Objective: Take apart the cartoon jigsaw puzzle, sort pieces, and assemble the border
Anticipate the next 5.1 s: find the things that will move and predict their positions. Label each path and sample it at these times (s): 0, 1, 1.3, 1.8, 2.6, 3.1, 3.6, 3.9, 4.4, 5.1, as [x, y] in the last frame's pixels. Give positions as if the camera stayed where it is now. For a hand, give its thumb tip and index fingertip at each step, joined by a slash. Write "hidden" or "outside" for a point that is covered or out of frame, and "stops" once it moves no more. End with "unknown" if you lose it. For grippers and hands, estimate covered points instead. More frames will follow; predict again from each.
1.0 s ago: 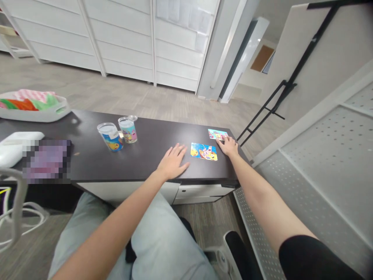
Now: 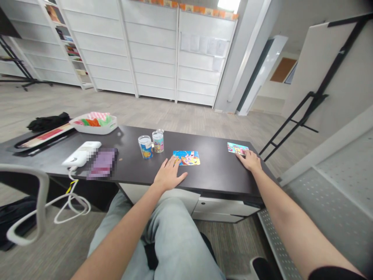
bright blue cartoon jigsaw puzzle: [186, 158] [188, 155] [201, 147] [233, 148] [236, 150] stops
turquoise and pink cartoon jigsaw puzzle: [238, 149] [235, 164] [228, 167] [224, 170] [198, 163] [192, 156] stops
left hand: [186, 173]/[184, 160] [187, 169]/[183, 158] [202, 159]/[201, 152] [235, 158]/[232, 151] [194, 173]/[189, 157] [192, 163]/[184, 150] [192, 165]/[186, 152] [190, 166]/[184, 154] [192, 167]/[187, 153] [193, 165]/[186, 157]
right hand: [238, 153]/[243, 151] [239, 171]/[236, 165] [234, 178]/[229, 168] [230, 183]/[225, 170] [224, 174]/[222, 161] [196, 166]/[196, 151] [195, 168]/[194, 152] [196, 167]/[195, 152] [197, 168]/[197, 151] [198, 168]/[197, 155]

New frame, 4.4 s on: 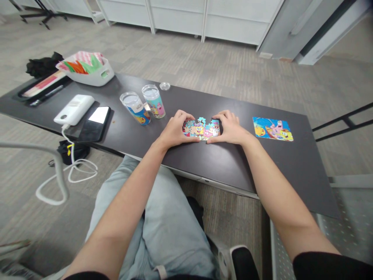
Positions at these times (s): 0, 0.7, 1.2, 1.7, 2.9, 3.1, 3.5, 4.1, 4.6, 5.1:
left hand: [198, 141]/[194, 121] [199, 140]/[192, 127] [201, 138]/[195, 120] [198, 140]/[196, 121] [193, 124]/[193, 119] [192, 123]/[190, 120] [187, 124]/[193, 121] [196, 126]/[196, 125] stops
right hand: [204, 143]/[209, 120] [205, 143]/[208, 126] [208, 139]/[212, 121] [206, 141]/[205, 122] [203, 125]/[200, 121] [204, 122]/[201, 120] [208, 124]/[202, 121] [202, 123]/[200, 121] [200, 124]/[200, 123] [198, 127]/[199, 125]

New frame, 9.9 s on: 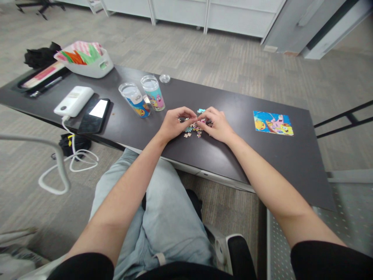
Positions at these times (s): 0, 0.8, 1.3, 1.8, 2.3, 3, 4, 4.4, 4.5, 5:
left hand: [200, 120]/[193, 118] [199, 129]/[195, 114] [195, 122]/[196, 118] [188, 112]/[191, 109] [179, 111]/[178, 108] [180, 132]/[176, 125] [177, 123]/[174, 118] [179, 125]/[177, 117] [182, 127]/[181, 118] [192, 124]/[195, 123]
right hand: [197, 124]/[196, 122] [199, 126]/[201, 116] [201, 125]/[200, 123] [210, 132]/[212, 122] [214, 135]/[214, 122] [213, 127]/[215, 125] [206, 124]/[207, 123] [201, 125]/[204, 122] [200, 125]/[202, 123] [197, 127]/[198, 125]

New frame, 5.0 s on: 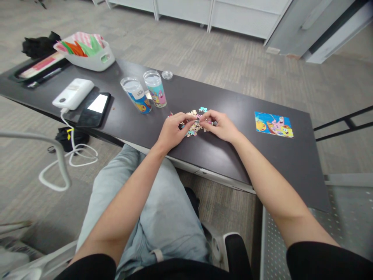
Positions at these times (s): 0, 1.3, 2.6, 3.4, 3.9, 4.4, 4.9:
left hand: [193, 122]/[196, 121] [196, 125]/[192, 125] [184, 120]/[188, 118] [182, 119]/[185, 114] [191, 124]/[193, 122] [197, 124]/[190, 120] [196, 121]/[190, 119]
right hand: [198, 125]/[199, 124] [195, 129]/[195, 119] [205, 121]/[203, 118] [205, 122]/[204, 118] [192, 129]/[193, 125] [194, 124]/[195, 126] [198, 120]/[195, 121]

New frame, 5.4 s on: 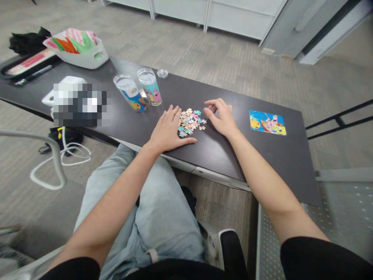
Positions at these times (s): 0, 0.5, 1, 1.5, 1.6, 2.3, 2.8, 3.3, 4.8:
turquoise and pink cartoon jigsaw puzzle: [191, 122] [197, 122] [196, 123] [184, 128] stops
clear cup with turquoise and pink label: [150, 87] [150, 87] [150, 87] [150, 87] [150, 87] [155, 95] [152, 117] [157, 118] [158, 121]
left hand: [196, 139]/[185, 110] [199, 129]/[196, 118] [198, 125]/[196, 116] [172, 84]/[156, 68] [173, 81]/[156, 72] [162, 104]/[155, 68] [157, 122]/[156, 102] [161, 124]/[161, 108] [161, 126]/[163, 111]
right hand: [203, 110]/[203, 106] [203, 112]/[204, 106] [201, 116]/[201, 109] [181, 138]/[179, 119] [182, 136]/[179, 118] [182, 140]/[179, 115] [181, 133]/[185, 116] [186, 130]/[191, 124] [185, 129]/[191, 128]

